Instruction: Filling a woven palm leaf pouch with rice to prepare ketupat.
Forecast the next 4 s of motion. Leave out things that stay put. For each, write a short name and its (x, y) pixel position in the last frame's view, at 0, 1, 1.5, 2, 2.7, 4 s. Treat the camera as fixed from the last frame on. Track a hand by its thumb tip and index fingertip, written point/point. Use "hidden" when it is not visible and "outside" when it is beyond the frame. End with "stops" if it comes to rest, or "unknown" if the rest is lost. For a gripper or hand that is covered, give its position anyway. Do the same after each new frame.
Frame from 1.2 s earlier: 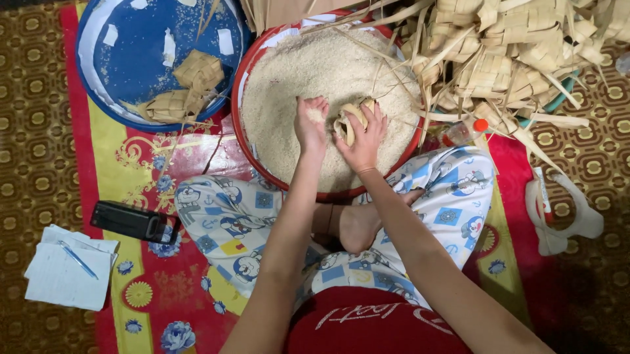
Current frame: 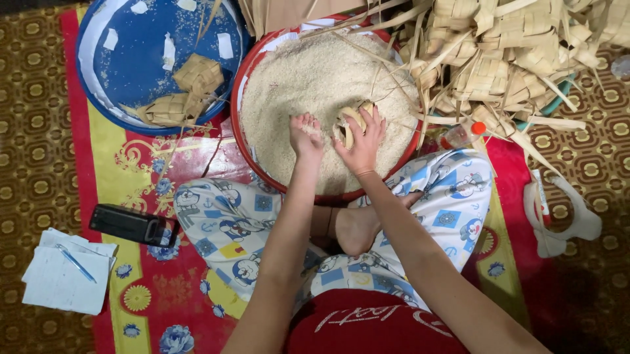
left hand: (291, 116)/(302, 116) (302, 119)/(308, 112) (343, 109)/(358, 106) (312, 115)/(317, 112) (343, 106)/(353, 103) (335, 117)/(339, 113)

